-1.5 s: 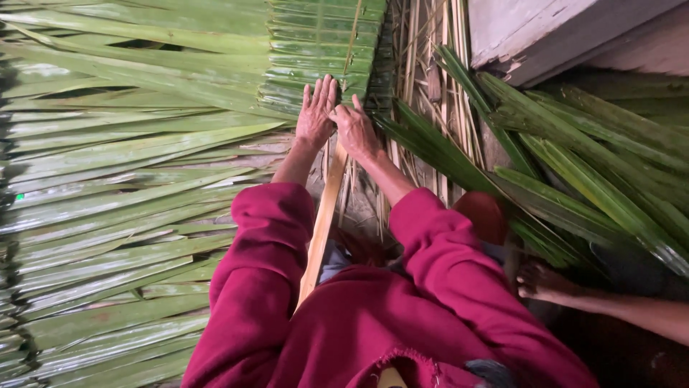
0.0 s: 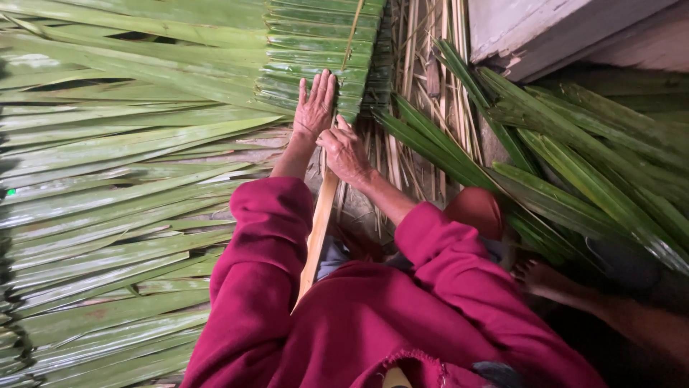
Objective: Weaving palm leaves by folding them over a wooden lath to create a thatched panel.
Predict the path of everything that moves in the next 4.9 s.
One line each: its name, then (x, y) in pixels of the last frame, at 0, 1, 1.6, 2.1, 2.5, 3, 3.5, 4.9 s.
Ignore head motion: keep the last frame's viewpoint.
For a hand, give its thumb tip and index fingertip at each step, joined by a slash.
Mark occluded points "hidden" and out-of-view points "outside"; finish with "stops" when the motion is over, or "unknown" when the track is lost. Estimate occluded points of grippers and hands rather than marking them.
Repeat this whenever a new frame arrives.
long green palm leaves: (587, 178) (587, 178) (587, 178) (584, 173) (544, 169) (498, 170) (450, 166) (459, 171)
left hand: (328, 102)/(332, 75) (330, 107)/(329, 76) (323, 105)/(324, 75) (320, 105)/(324, 74) (318, 108)/(327, 71) (341, 141)/(340, 119) (426, 146)/(420, 134) (449, 152)/(440, 143)
right hand: (316, 140)/(325, 140) (423, 116)/(431, 96) (496, 124)/(511, 103) (485, 110)/(485, 107) (430, 104)/(433, 103) (412, 115)/(415, 108) (393, 109)/(393, 88) (454, 140)/(465, 121)

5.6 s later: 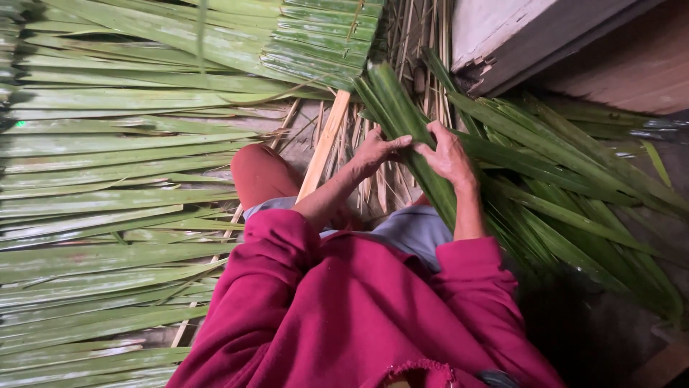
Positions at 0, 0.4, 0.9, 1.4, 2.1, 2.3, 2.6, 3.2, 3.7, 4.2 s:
long green palm leaves: (433, 172) (437, 181) (443, 181) (437, 170) (431, 138) (430, 136) (426, 129) (427, 125) (424, 132) (416, 129)
wooden lath with woven leaf panel: (340, 105) (340, 105) (340, 105) (340, 105) (338, 117) (333, 117) (344, 102) (340, 117) stops
left hand: (413, 140)/(408, 131) (412, 142)/(410, 137) (407, 136)/(405, 136) (389, 125)/(388, 127) (302, 99)/(300, 103) (302, 93)/(298, 97) (308, 80)/(305, 85) (310, 73)/(305, 80) (311, 76)/(308, 83) (313, 71)/(311, 80)
right hand: (418, 149)/(426, 129) (418, 142)/(428, 119) (417, 141)/(422, 121) (400, 138)/(404, 118) (321, 164)/(329, 167) (317, 156)/(321, 166) (333, 139)/(331, 141) (363, 95)/(377, 92) (355, 99)/(378, 99) (346, 89)/(363, 100)

